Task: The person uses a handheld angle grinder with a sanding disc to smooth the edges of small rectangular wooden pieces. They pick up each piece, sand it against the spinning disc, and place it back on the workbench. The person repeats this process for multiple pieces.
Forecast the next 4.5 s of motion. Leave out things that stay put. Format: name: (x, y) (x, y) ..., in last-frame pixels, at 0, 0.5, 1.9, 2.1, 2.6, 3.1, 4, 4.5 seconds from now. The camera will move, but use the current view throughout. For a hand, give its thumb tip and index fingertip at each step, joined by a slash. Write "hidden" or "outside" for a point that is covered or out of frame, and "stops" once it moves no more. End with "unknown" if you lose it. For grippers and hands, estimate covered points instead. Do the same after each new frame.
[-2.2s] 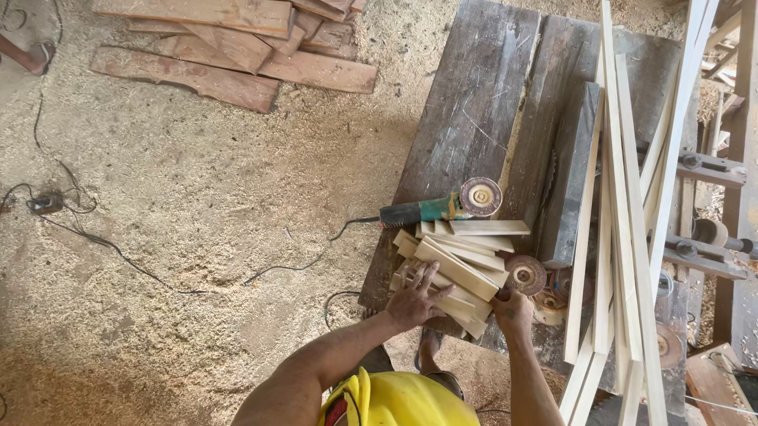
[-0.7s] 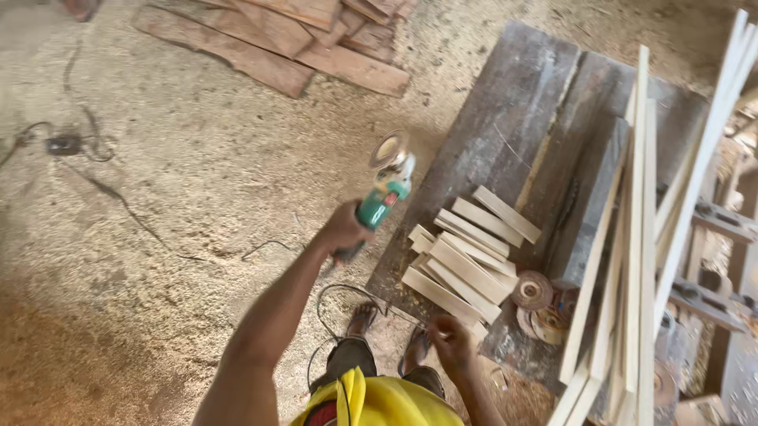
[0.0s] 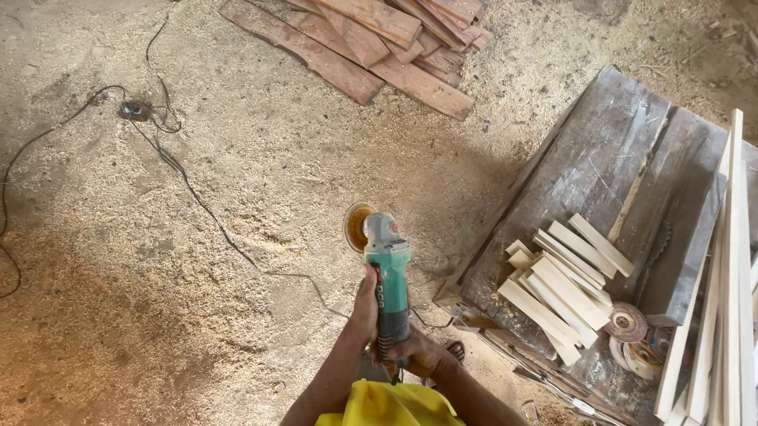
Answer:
green angle grinder: (387, 284) (376, 275) (395, 302) (403, 310) (408, 305) stops
small pale wooden slat: (539, 312) (539, 312) (493, 297) (494, 297) (495, 291) (494, 291) (487, 289) (484, 290)
left hand: (366, 264)/(400, 276) (345, 268)/(391, 282) (409, 309)/(402, 296) (415, 313)/(413, 301) (418, 311)/(417, 305) stops
right hand: (392, 352)/(374, 334) (368, 355)/(370, 347) (466, 309)/(478, 294) (467, 308)/(477, 293) (461, 302)/(470, 290) (459, 302)/(469, 290) (457, 301)/(468, 291) (460, 307)/(469, 291)

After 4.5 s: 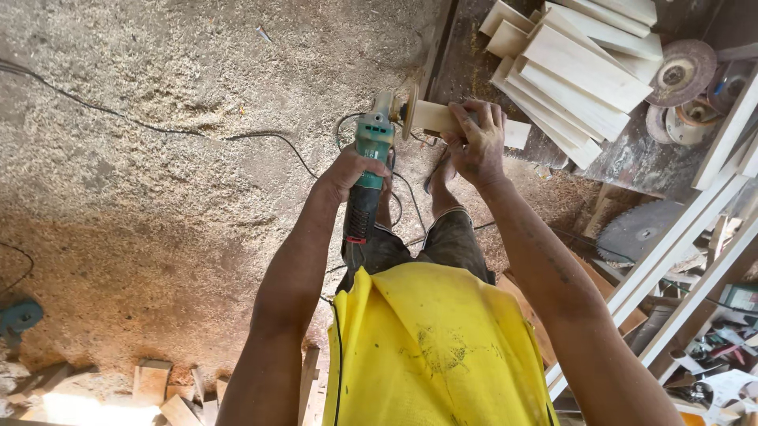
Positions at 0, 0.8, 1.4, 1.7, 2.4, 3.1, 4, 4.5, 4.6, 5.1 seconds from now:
green angle grinder: (371, 166) (342, 181) (375, 162) (375, 159) (363, 166) (355, 173) (376, 161) (376, 158) (373, 159) (365, 158)
small pale wooden slat: (470, 125) (450, 156) (478, 122) (482, 121) (463, 149) (484, 125) (491, 119) (492, 120) (489, 121) (500, 122)
left hand: (383, 174)/(388, 157) (355, 187)/(356, 169) (389, 170)/(389, 149) (390, 169)/(394, 147) (379, 176)/(377, 157) (369, 181)/(369, 160) (390, 169)/(392, 151) (389, 168)/(389, 152) (390, 168)/(390, 152) (379, 172)/(376, 153)
right hand: (443, 136)/(452, 108) (476, 159)/(494, 125) (451, 137)/(459, 108) (446, 139)/(457, 109) (464, 125)/(490, 113) (463, 134)/(470, 108) (458, 137)/(470, 109) stops

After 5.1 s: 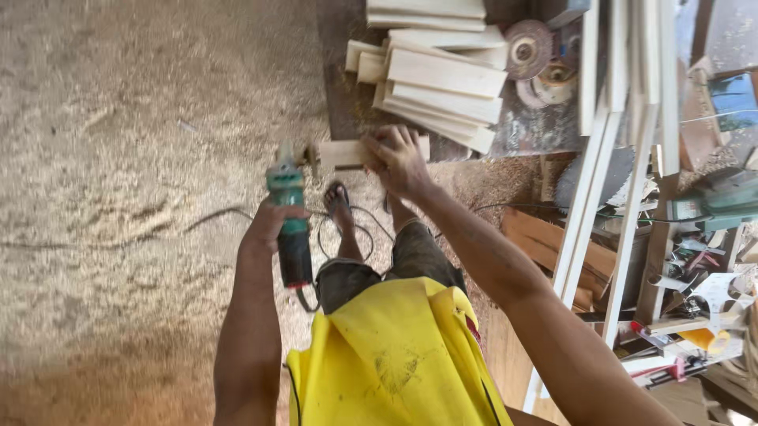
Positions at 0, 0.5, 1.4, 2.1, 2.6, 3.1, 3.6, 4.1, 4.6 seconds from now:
green angle grinder: (289, 213) (268, 225) (301, 217) (301, 215) (299, 203) (283, 219) (288, 216) stops
small pale wooden slat: (372, 151) (525, 80) stops
small pale wooden slat: (447, 75) (428, 74) (375, 155) (373, 153) (370, 146) (377, 160) (370, 144) (365, 145) (363, 147)
left hand: (304, 221)/(299, 204) (284, 226)/(275, 206) (313, 216)/(316, 192) (313, 214)/(313, 196) (314, 209)/(315, 193) (294, 218)/(290, 203) (303, 221)/(301, 208) (303, 216)/(301, 202) (303, 215)/(302, 201)
right hand: (363, 162)/(362, 144) (459, 85)/(468, 61) (368, 164)/(365, 139) (363, 165)/(360, 141) (362, 167)/(361, 142) (393, 138)/(417, 135) (360, 168)/(366, 134) (343, 167)/(345, 141) (341, 168)/(342, 141)

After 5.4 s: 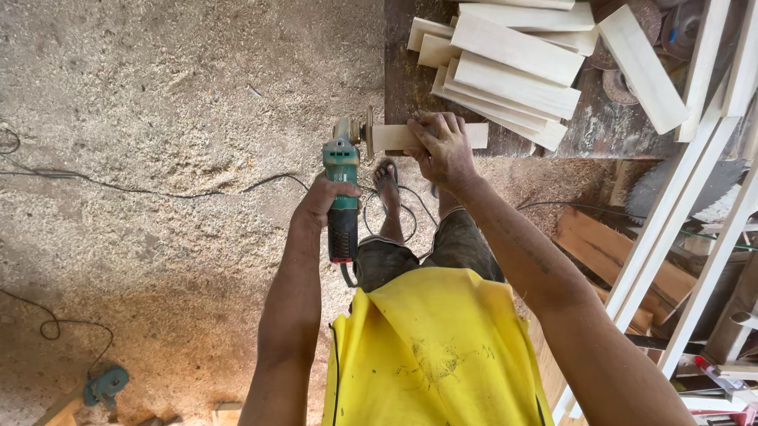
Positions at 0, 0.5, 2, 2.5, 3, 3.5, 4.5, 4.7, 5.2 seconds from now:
green angle grinder: (342, 188) (332, 218) (311, 241) (309, 250) (268, 258) (262, 282) (288, 281) (268, 316) (254, 240)
small pale wooden slat: (643, 69) (643, 69) outside outside stops
small pale wooden slat: (430, 137) (582, 146) outside outside stops
small pale wooden slat: (527, 17) (527, 17) (527, 17) (527, 17) (527, 17) (527, 17) (291, 26) (325, 134) (405, 164)
left hand: (356, 193)/(354, 178) (349, 214)/(343, 197) (324, 233)/(317, 221) (316, 239)/(315, 232) (265, 241)/(263, 241) (266, 271)/(248, 285) (296, 269)/(277, 281) (295, 268)/(277, 278) (269, 230)/(246, 221)
right hand: (404, 152)/(411, 125) (528, 101)/(525, 104) outside (382, 41)/(388, 28) (417, 44)/(419, 31) (348, 49)/(353, 44) (315, 64)/(321, 43) (336, 149)/(345, 121) (403, 175)/(396, 143)

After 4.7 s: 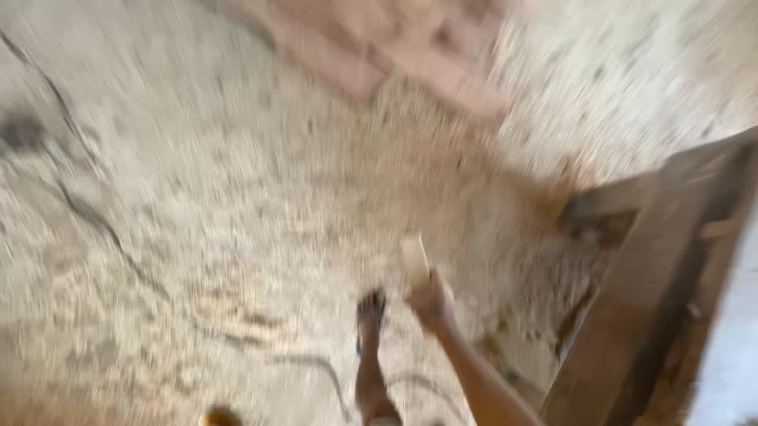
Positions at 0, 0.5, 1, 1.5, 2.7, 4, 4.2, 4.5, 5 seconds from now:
green angle grinder: (221, 418) (279, 334) (399, 350) (410, 359) (411, 350) (401, 352) (401, 353) (401, 349) (367, 338)
small pale wooden slat: (416, 265) (509, 349) (529, 355) (520, 351) (516, 353) (507, 344) (505, 344) (505, 340) (650, 311)
left hand: (281, 364)/(249, 365) (305, 331)/(279, 307) (411, 367)/(413, 336) (426, 372)/(424, 345) (426, 370)/(421, 329) (417, 369)/(414, 336) (418, 369)/(414, 338) (416, 367)/(412, 340) (384, 354)/(378, 330)
right hand: (409, 276)/(426, 253) (496, 357)/(510, 331) (511, 359)/(527, 342) (499, 355)/(517, 335) (494, 358)/(512, 341) (481, 347)/(498, 324) (481, 345)/(497, 321) (479, 343)/(496, 320) (610, 292)/(619, 292)

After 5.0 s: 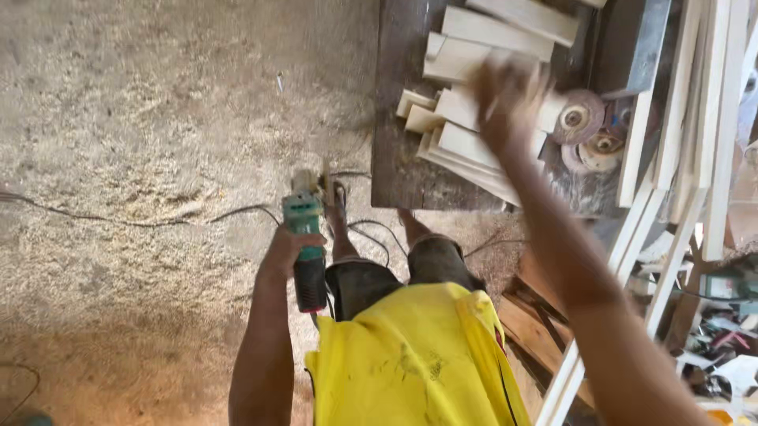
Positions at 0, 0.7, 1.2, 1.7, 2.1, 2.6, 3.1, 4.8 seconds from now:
green angle grinder: (306, 239) (298, 244) (327, 228) (335, 232) (332, 232) (335, 226) (321, 227) (316, 240)
small pale wooden slat: (515, 80) (564, 17) stops
small pale wooden slat: (526, 14) outside (409, 181) (404, 183) (403, 184) (403, 183) (425, 194) (479, 124)
left hand: (323, 245)/(317, 230) (315, 241)/(309, 224) (343, 238)/(342, 218) (349, 237)/(347, 218) (347, 235)/(346, 219) (350, 236)/(344, 209) (337, 232)/(338, 209) (333, 237)/(329, 222)
right hand: (473, 85)/(481, 81) (483, 17)/outside (396, 204)/(401, 174) (395, 198)/(401, 171) (394, 199)/(400, 173) (401, 198)/(407, 168) (456, 192)/(449, 207) (446, 111)/(452, 85)

